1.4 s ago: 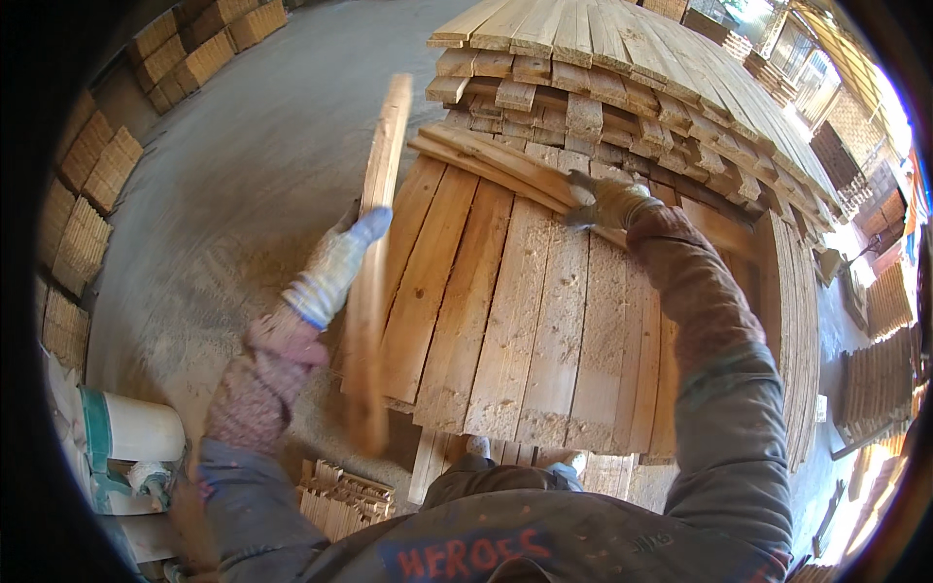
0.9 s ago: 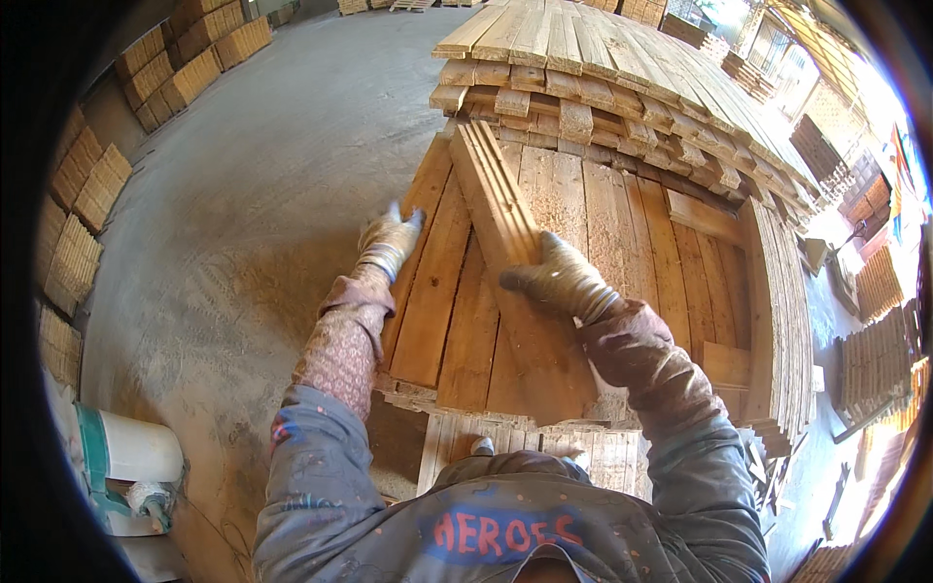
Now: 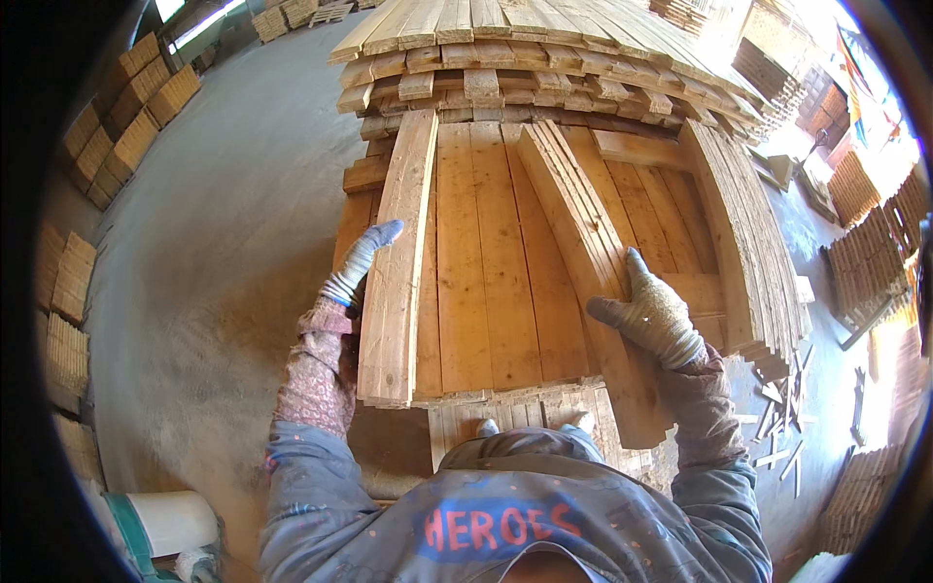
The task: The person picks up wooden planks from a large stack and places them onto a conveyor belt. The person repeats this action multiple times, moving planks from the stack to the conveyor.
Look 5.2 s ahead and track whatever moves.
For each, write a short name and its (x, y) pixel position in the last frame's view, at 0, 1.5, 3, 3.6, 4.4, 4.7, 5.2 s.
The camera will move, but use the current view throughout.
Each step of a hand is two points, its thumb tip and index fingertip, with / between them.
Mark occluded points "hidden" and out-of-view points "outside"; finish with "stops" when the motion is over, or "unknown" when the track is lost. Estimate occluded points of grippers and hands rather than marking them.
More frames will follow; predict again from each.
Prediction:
large bundle of wooden planks: (744, 240) (706, 251) (718, 245) (711, 257) (677, 261) (645, 263) (653, 265)
small stack of wooden planks: (398, 255) (652, 235) (487, 262) (590, 234) hidden hidden hidden
left hand: (390, 224)/(401, 224) (667, 204)/(645, 185) (503, 230)/(474, 226) (596, 229)/(556, 171) (634, 214)/(626, 216) (564, 216)/(571, 217) (552, 201)/(554, 206)
right hand: (591, 311)/(636, 255) (782, 267)/(790, 246) (664, 219)/(677, 170) (659, 214)/(672, 171) (776, 237)/(767, 234) (754, 241)/(743, 231) (769, 256)/(766, 238)

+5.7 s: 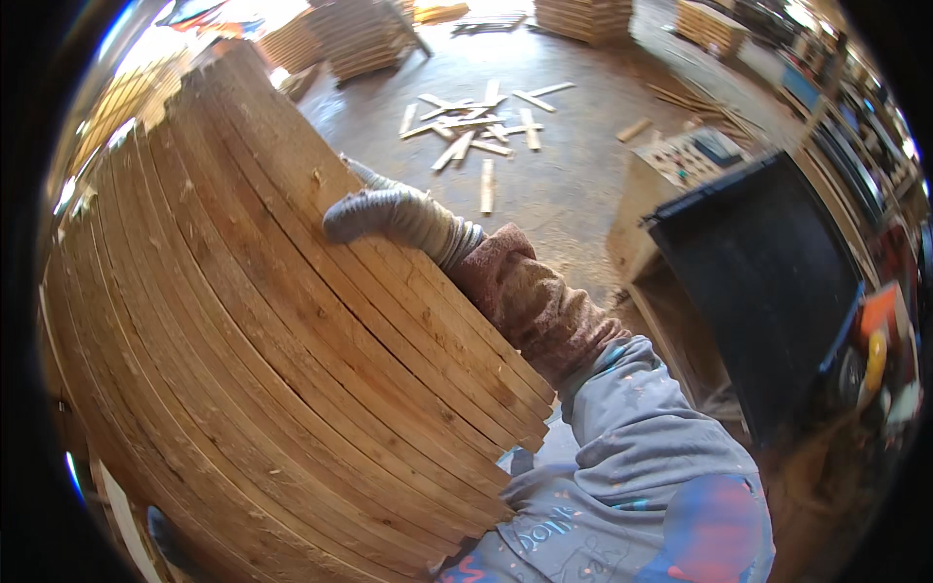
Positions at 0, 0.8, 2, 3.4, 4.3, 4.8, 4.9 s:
large bundle of wooden planks: (270, 357) (684, 303) hidden hidden hidden hidden hidden
bundle of wooden planks: hidden (678, 228) (328, 484) hidden hidden outside outside
few wooden slats: hidden (765, 267) (330, 289) hidden hidden outside hidden
left hand: (201, 448)/(208, 435) (707, 209)/(703, 215) (298, 425)/(228, 409) (211, 582)/outside outside outside outside
right hand: (337, 206)/(311, 177) (774, 351)/(769, 348) (548, 210)/(541, 190) (126, 382)/(102, 382) (112, 469)/(128, 473) outside outside

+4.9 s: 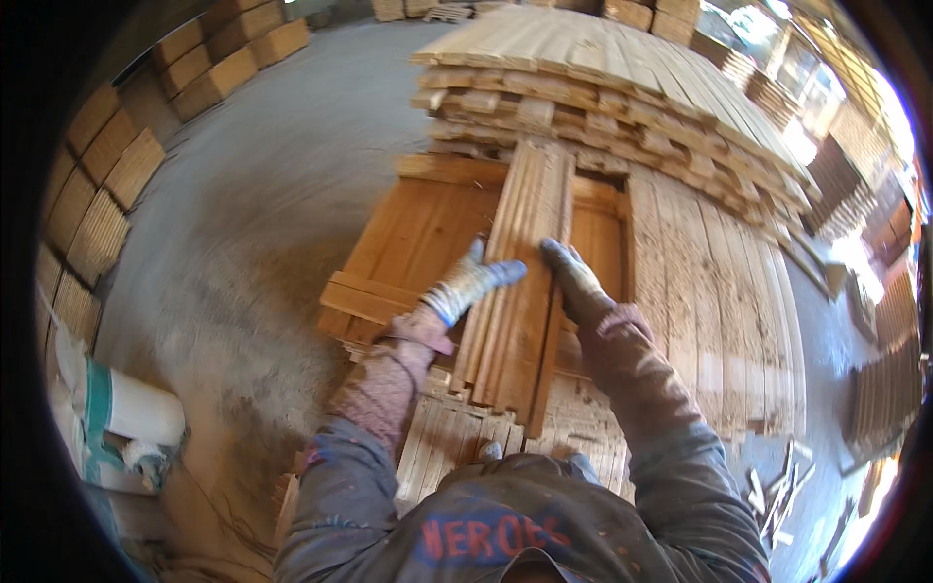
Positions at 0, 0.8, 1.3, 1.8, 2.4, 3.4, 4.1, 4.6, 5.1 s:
bundle of wooden planks: (518, 284) (526, 296) (572, 294) (552, 281) (550, 288) (566, 291) (526, 273) (522, 270) (554, 224)
few wooden slats: hidden hidden hidden hidden hidden hidden (577, 284) (587, 297) (702, 297)
left hand: (527, 262)/(509, 243) (535, 237)/(517, 228) (542, 227)/(533, 222) (497, 244)/(502, 239) (492, 240)/(499, 238) (589, 277)/(543, 212) (555, 254)/(523, 197) (541, 254)/(514, 208) (695, 332)/(661, 277)
right hand: (556, 241)/(560, 245) (549, 232)/(534, 217) (563, 219)/(560, 187) (572, 238)/(618, 200) (584, 253)/(623, 223) (724, 290)/(723, 270) (566, 268)/(574, 265) (584, 271)/(595, 260) (716, 306)/(689, 278)

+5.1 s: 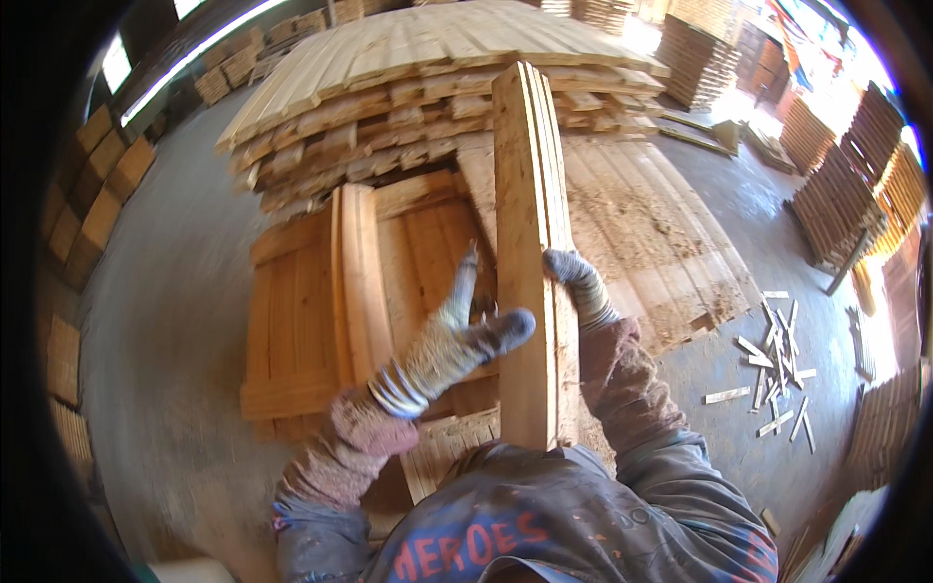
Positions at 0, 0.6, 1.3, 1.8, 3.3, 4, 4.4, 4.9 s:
few wooden slats: (535, 255) (749, 214) (778, 268) (714, 236) hidden hidden hidden hidden
sawdust-covered wooden planks: hidden hidden hidden (524, 234) (524, 234) (558, 239) (595, 240) (567, 250)
small stack of wooden planks: hidden hidden hidden hidden (694, 231) (691, 232) (683, 237) (666, 232)
left hand: (517, 315)/(481, 261) (703, 303)/(690, 239) (753, 334)/(740, 291) (705, 318)/(678, 247) (491, 116)/(447, 110) (538, 225)/(526, 227) (560, 215)/(546, 222) (537, 222)/(538, 223)
right hand: (550, 259)/(516, 242) (737, 230)/(733, 218) (791, 335)/(782, 324) (737, 249)/(693, 234) (715, 209)/(716, 211) (687, 199)/(675, 201) (673, 201)/(659, 210) (664, 195)/(647, 199)

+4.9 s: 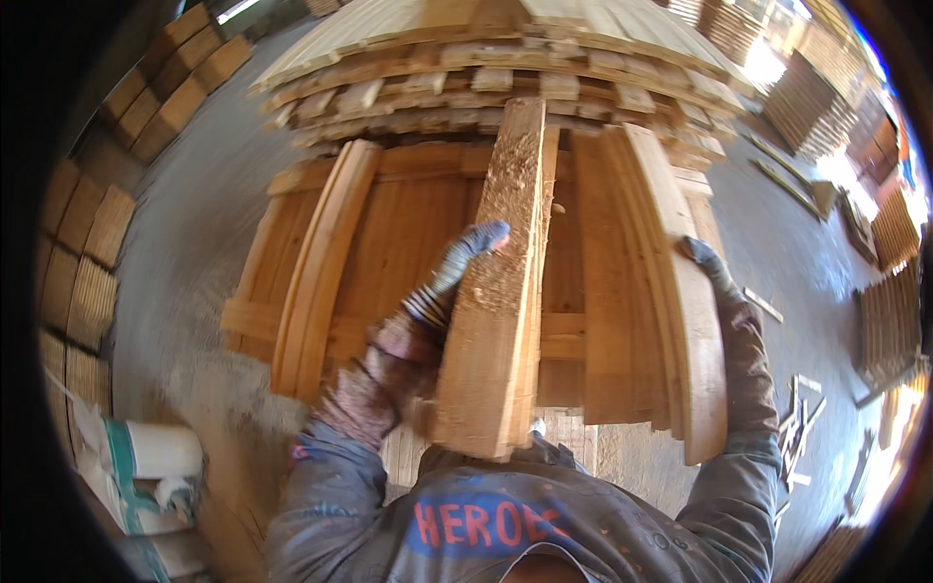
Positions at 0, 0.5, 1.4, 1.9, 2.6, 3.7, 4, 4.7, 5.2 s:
bundle of wooden planks: (321, 262) (321, 262) (246, 277) (265, 282) (345, 214) stops
sawdust-covered wooden planks: (499, 277) (248, 268) hidden hidden hidden hidden hidden hidden hidden
small stack of wooden planks: (674, 284) (625, 270) (372, 277) hidden hidden hidden hidden hidden hidden
bunch of wooden spacer slats: hidden hidden (499, 265) (499, 265) (546, 234) (709, 352) (711, 365) (812, 482) hidden
stack of wooden boards: hidden hidden hidden hidden hidden (612, 173) (612, 173) (616, 166) (619, 264)
left hand: (489, 232)/(502, 231) (264, 277)/(241, 225) (311, 287)/(324, 252) (269, 255)/(268, 238) (298, 234)/(294, 191) (668, 269)/(655, 257) (626, 315)/(628, 259) (548, 191)/(567, 145) (612, 270)/(602, 267)
right hand: (684, 238)/(667, 235) (636, 227)/(628, 231) (347, 257)/(401, 196) (298, 258)/(344, 197) (558, 264)/(620, 222) (708, 350)/(704, 335) (716, 379)/(707, 362) (833, 471)/(837, 466) (649, 291)/(651, 291)

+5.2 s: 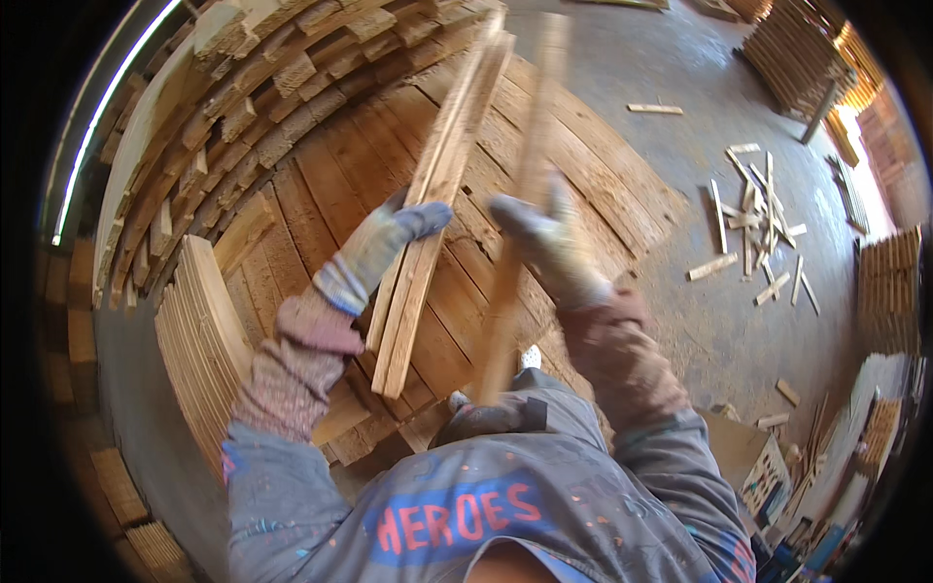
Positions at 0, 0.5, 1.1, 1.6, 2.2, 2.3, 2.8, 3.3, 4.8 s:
bundle of wooden planks: (201, 343) (201, 343) (201, 343) (201, 343) (201, 343) (201, 343) (201, 343) (201, 343) (225, 402)
stack of wooden boards: (434, 204) (392, 278) (281, 328) (318, 312) (322, 307) (328, 297) (326, 296) (339, 293) hidden
single wooden plank: hidden (523, 255) (670, 146) hidden hidden hidden hidden hidden hidden
single wooden plank: hidden hidden hidden (458, 230) (804, 132) hidden hidden hidden hidden
small bunch of wooden boards: hidden (603, 137) (603, 137) (603, 137) (603, 137) (603, 137) (601, 122) (577, 153) hidden
left hand: (444, 208)/(444, 204) (417, 274)/(368, 179) (292, 330)/(240, 245) (323, 328)/(261, 254) (322, 338)/(258, 274) (325, 334)/(263, 270) (339, 346)/(269, 286) (380, 340)/(306, 277) (185, 429)/(200, 416)
right hand: (498, 199)/(508, 192) (576, 314)/(525, 269) (843, 232)/(837, 224) (483, 292)/(492, 219) (817, 177)/(821, 176) (760, 150)/(765, 127) (610, 114)/(607, 132) (583, 136)/(569, 139) (241, 334)/(260, 323)

